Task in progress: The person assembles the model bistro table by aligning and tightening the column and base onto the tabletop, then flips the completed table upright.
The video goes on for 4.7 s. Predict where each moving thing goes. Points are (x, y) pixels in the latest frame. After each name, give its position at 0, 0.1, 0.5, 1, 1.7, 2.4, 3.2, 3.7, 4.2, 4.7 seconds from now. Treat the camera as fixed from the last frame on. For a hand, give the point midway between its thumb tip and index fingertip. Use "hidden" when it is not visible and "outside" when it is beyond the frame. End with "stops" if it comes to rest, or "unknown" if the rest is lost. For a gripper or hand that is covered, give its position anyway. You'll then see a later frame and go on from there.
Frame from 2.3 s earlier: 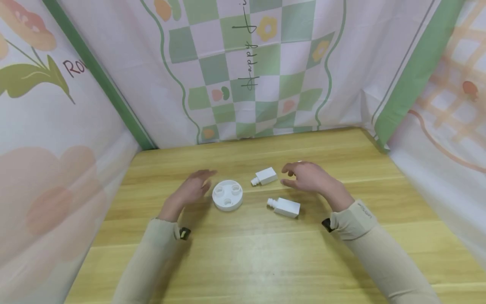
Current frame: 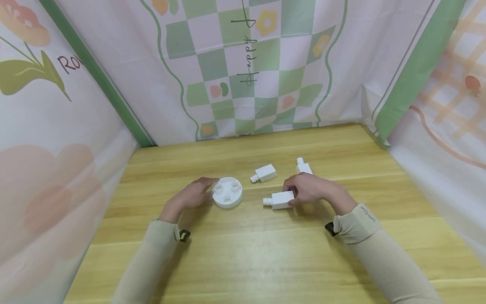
white square leg with threaded tip: (280, 200) (279, 198) (276, 193) (271, 187) (255, 186) (241, 182) (229, 188) (225, 189) stops
right hand: (298, 200) (296, 198) (290, 189) (282, 181) (265, 179) (250, 177) (236, 186) (229, 187) (231, 185) (235, 185)

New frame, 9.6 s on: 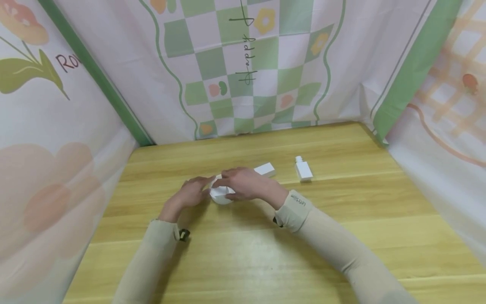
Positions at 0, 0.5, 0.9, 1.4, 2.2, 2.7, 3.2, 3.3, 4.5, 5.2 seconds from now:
white square leg with threaded tip: (219, 194) (218, 194) (218, 194) (220, 192) (220, 192) (220, 192) (219, 190) (219, 190) (216, 183) (215, 181)
right hand: (231, 192) (231, 191) (231, 191) (237, 187) (245, 182) (250, 179) (254, 177) (255, 176) (270, 167) (278, 167)

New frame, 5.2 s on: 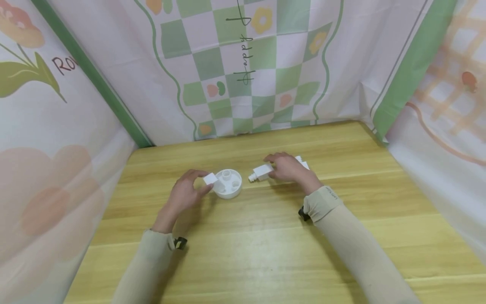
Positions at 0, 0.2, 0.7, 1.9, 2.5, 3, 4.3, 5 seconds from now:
white square leg with threaded tip: (262, 172) (262, 172) (259, 172) (256, 169) (256, 162) (255, 161) (242, 166) (236, 170)
right hand: (277, 167) (277, 168) (278, 168) (275, 166) (271, 159) (269, 157) (253, 162) (246, 168)

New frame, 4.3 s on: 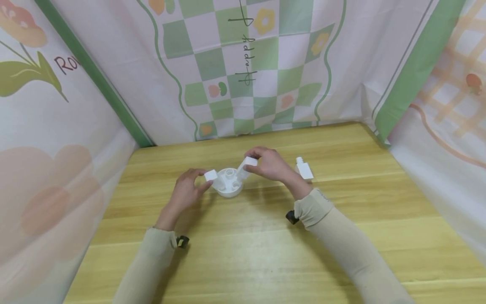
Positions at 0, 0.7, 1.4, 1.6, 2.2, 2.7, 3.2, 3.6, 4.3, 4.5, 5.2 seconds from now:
white square leg with threaded tip: (246, 169) (240, 173) (237, 178) (238, 179) (234, 179) (231, 179) (229, 179) (229, 178) (236, 177) (236, 177) (234, 181)
right hand: (254, 163) (247, 169) (242, 175) (245, 176) (245, 176) (241, 177) (240, 176) (239, 173) (243, 174) (246, 174) (246, 178)

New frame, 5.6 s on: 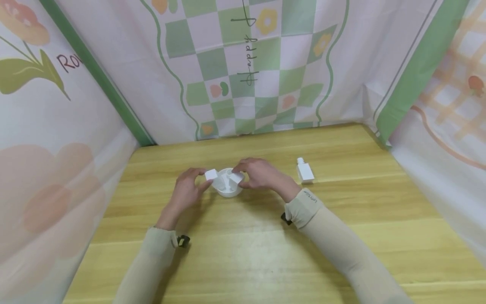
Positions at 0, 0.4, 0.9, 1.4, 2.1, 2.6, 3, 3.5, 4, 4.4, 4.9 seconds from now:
white round tabletop with three holes: (228, 182) (235, 178) stops
white square leg with threaded tip: (215, 179) (224, 171) (224, 170) (222, 170) (222, 169) (222, 168) stops
left hand: (219, 177) (220, 179) (230, 169) (227, 164) (229, 164) (228, 163) (227, 163) (225, 170) (233, 175) (242, 177) (245, 177)
right hand: (247, 179) (247, 178) (247, 179) (248, 179) (248, 178) (248, 178) (249, 174) (255, 173) (260, 171) (268, 170) (276, 170)

